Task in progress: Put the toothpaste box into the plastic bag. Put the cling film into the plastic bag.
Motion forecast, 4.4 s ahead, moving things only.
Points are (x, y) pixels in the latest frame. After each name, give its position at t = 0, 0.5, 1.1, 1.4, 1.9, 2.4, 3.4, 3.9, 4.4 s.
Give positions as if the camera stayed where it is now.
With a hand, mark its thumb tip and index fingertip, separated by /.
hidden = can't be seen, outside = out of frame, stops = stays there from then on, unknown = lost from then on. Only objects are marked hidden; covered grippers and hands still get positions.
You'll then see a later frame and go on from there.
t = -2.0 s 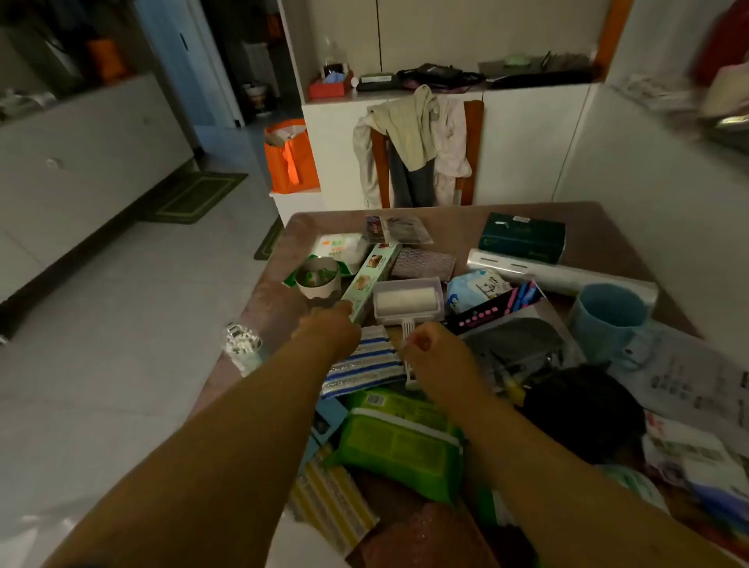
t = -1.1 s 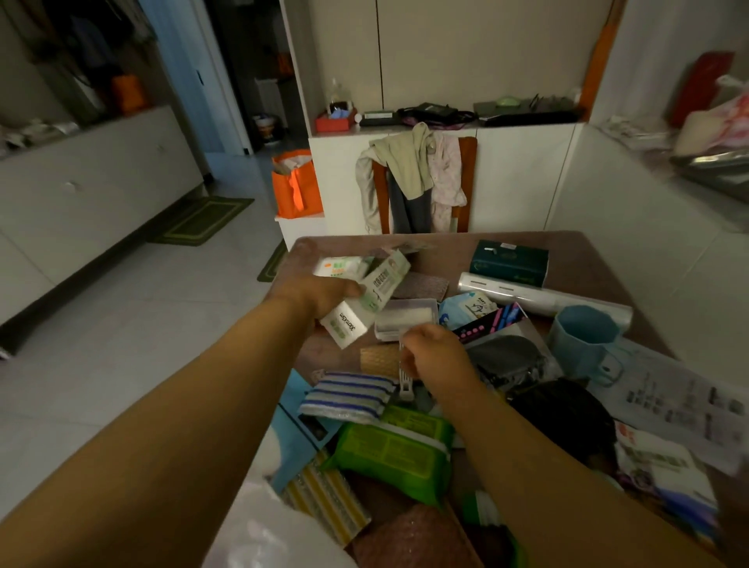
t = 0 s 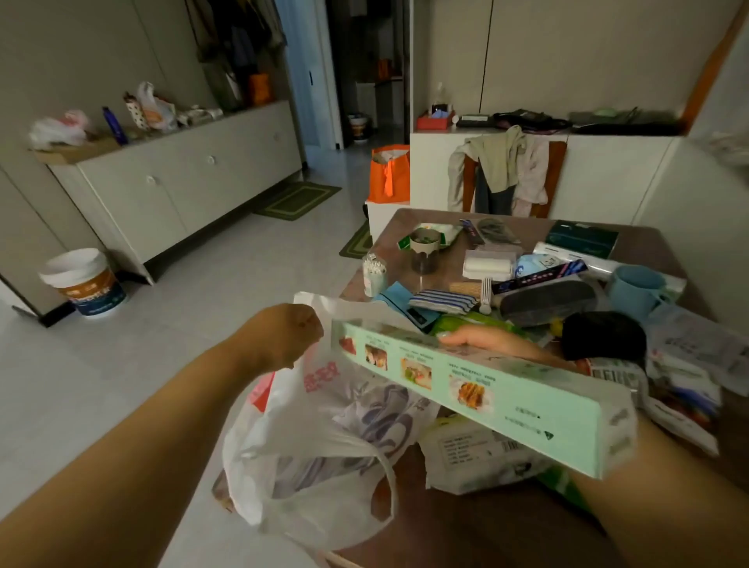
long pale green box: (443, 333) (379, 388) (318, 384) (321, 376) (323, 368) stops
white plastic bag: (322, 427) (326, 449) (327, 433) (323, 421) (310, 414) (356, 354) hidden hidden hidden
cling film roll: (609, 268) (609, 268) (609, 268) (609, 268) (609, 268) (609, 268) (595, 264) (589, 262) (589, 252)
left hand: (319, 325)/(325, 327) (321, 400)/(319, 418) (262, 385)/(249, 393) (264, 368)/(251, 390) (281, 348)/(279, 380) (456, 265)/(449, 278) unknown

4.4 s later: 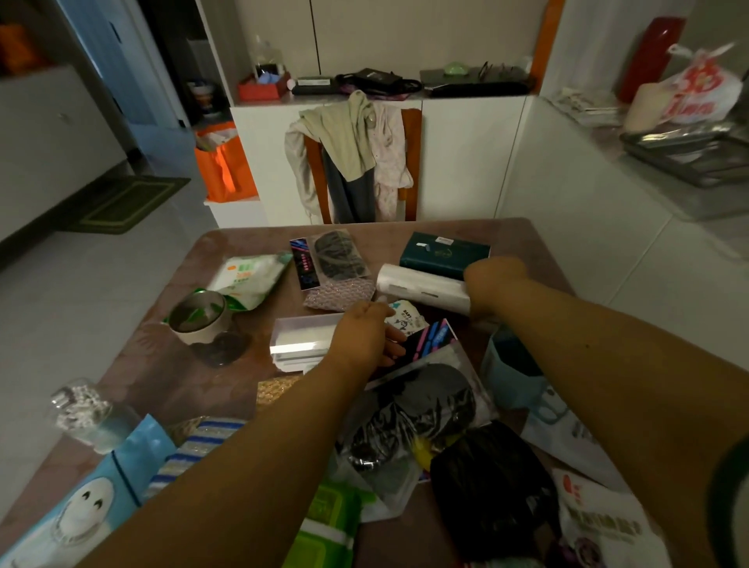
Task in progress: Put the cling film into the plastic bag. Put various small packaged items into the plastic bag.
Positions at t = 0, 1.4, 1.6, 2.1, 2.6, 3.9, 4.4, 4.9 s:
packaged black eye mask: (415, 404) (415, 404) (415, 404) (415, 404) (415, 404) (328, 315) (273, 349) (272, 344)
packaged black eye mask: (330, 258) (330, 258) (330, 258) (330, 258) (330, 258) (330, 258) (330, 258) (280, 247)

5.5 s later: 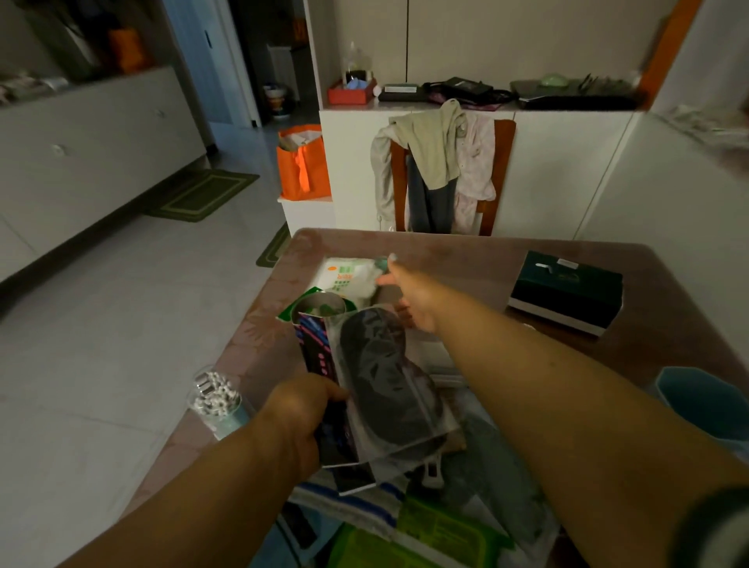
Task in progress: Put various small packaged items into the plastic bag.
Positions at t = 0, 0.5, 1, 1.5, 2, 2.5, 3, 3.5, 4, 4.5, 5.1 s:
packaged black eye mask: (377, 404) (376, 439) (382, 485) (319, 389) (278, 410) (275, 416) (284, 413) hidden hidden hidden hidden
packaged black eye mask: (372, 377) (369, 388) (375, 458) (311, 366) (275, 386) (274, 392) (283, 386) hidden hidden hidden hidden
green and white disposable glove pack: (345, 282) (323, 256) (407, 393) (397, 378) (372, 396) (371, 412) (371, 448) (462, 558) outside outside outside
packaged green flower-shaped mat: (497, 468) (497, 468) (497, 468) (497, 468) (481, 436) (488, 456) (553, 385) (508, 466) (603, 496) (632, 454) (602, 470)
left hand: (348, 399)/(356, 393) (347, 411)/(353, 404) (351, 384)/(380, 402) (384, 415)/(399, 410) (359, 430)/(375, 426) (355, 442)/(367, 442) (357, 462)/(363, 456) (389, 444)/(477, 458) (599, 502)/(597, 479) (636, 466)/(611, 436) (595, 474)/(598, 459)
right hand: (389, 260)/(374, 288) (364, 233)/(352, 254) (461, 413)/(456, 419) (530, 461)/(534, 459) (457, 465)/(515, 433) (473, 460)/(500, 432) (636, 312)/(620, 316) (547, 477)/(533, 431) outside outside outside

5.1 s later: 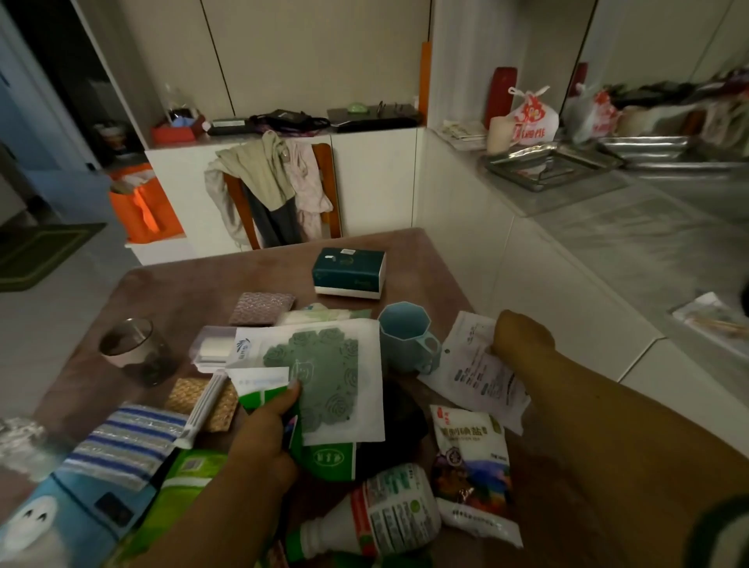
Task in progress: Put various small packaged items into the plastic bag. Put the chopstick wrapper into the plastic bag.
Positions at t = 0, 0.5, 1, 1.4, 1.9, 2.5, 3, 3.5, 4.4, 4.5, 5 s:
green and white disposable glove pack: (316, 454) (283, 499) outside outside outside outside hidden hidden hidden hidden hidden
packaged green flower-shaped mat: (312, 377) (280, 403) (151, 354) outside hidden hidden hidden hidden hidden hidden hidden
white printed flat pouch: (480, 369) (360, 310) (258, 397) (86, 465) outside outside outside stops
blue striped scouring sponge: (126, 445) (126, 445) (126, 445) (126, 445) (126, 445) (126, 445) (126, 445) (126, 445) (108, 455) (108, 446) outside
left hand: (307, 381)/(308, 371) (265, 398)/(274, 395) (133, 419)/(190, 445) outside unknown
right hand: (489, 351)/(506, 339) (388, 289)/(390, 312) (265, 394)/(261, 389) (43, 504)/(39, 513) outside outside outside (226, 479)/(260, 484) (110, 463)/(150, 409) (102, 451)/(142, 408) (92, 476)/(118, 465)

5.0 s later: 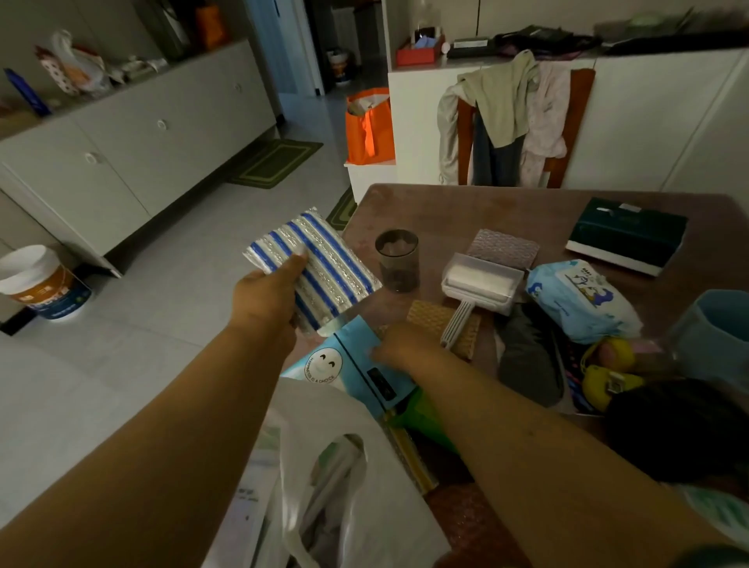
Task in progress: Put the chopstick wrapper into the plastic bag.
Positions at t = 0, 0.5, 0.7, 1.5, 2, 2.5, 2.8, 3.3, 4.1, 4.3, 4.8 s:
blue striped scouring sponge: (314, 269) (338, 271) (374, 291) (282, 279) (316, 289) (299, 329) (281, 343) (325, 344) hidden hidden hidden
light blue smiley pouch: (349, 367) (407, 311) (427, 303) (309, 283) (356, 334) (346, 319) (331, 327) (374, 357) (290, 342) (256, 335) (389, 464)
beige woven scouring sponge: hidden hidden hidden hidden (396, 248) (331, 287) (315, 300) (345, 304) hidden hidden hidden
gold woven scouring sponge: (442, 328) (442, 328) (442, 328) (442, 328) (442, 328) (442, 328) (429, 326) (396, 265) (265, 277) (235, 274) (361, 321)
yellow striped scouring sponge: (412, 460) (412, 460) (412, 460) (412, 460) (412, 460) (412, 460) (412, 460) (412, 460) (412, 460) (400, 450) (500, 299)
left hand: (305, 254)/(300, 264) (329, 244)/(340, 251) (371, 267)/(376, 266) (276, 262)/(279, 261) (310, 257)/(320, 268) (326, 272)/(324, 272) (306, 284)/(303, 286) (327, 271)/(344, 285) (262, 268)/(261, 267) (227, 260)/(231, 260) (364, 291)/(363, 292)
right hand: (372, 350)/(383, 348) (435, 279)/(446, 275) (454, 233)/(438, 223) unknown

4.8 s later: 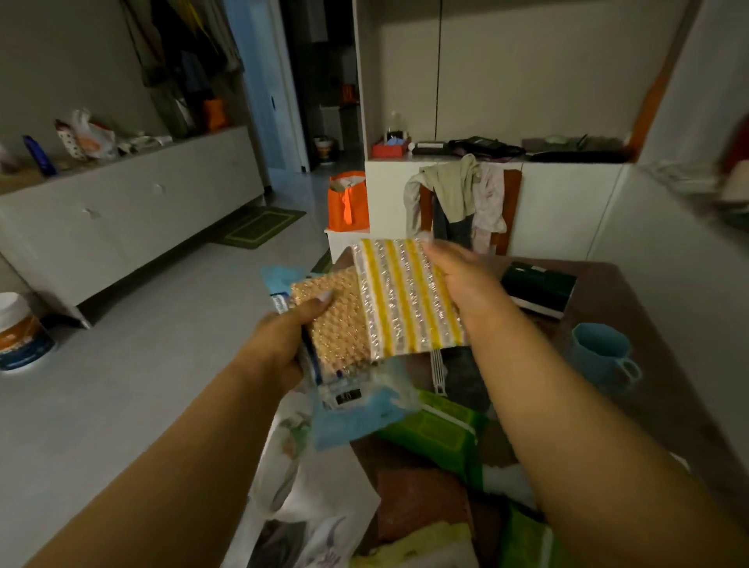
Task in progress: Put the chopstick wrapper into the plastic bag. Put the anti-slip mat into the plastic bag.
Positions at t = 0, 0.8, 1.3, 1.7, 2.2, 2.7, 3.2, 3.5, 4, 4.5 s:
white plastic bag: (310, 492) (310, 492) (310, 492) outside outside outside outside outside outside outside
blue striped scouring sponge: hidden (378, 455) (312, 438) (293, 554) hidden hidden hidden hidden outside outside
light blue smiley pouch: (345, 375) (402, 446) (385, 492) outside outside (245, 447) (206, 499) outside stops
gold woven scouring sponge: (334, 319) (393, 397) (319, 564) outside outside hidden hidden hidden hidden hidden
yellow striped scouring sponge: (410, 296) (413, 391) (410, 432) (369, 526) (176, 561) (184, 463) outside outside stops
copper-pink woven scouring sponge: (421, 501) (421, 501) (421, 501) (421, 501) (421, 501) (421, 501) (421, 501) (421, 501) (421, 501) (398, 485)
left hand: (336, 300)/(336, 307) (390, 359)/(391, 361) (232, 363)/(264, 397) outside outside outside outside outside (285, 356)/(296, 436) (388, 348)/(387, 385)
right hand: (417, 240)/(409, 249) (405, 371)/(386, 361) (391, 421)/(386, 407) (338, 541)/(342, 487) outside/(165, 546) (135, 483)/(239, 444) outside (67, 558)/outside (417, 496)/(444, 482) (417, 484)/(430, 474)

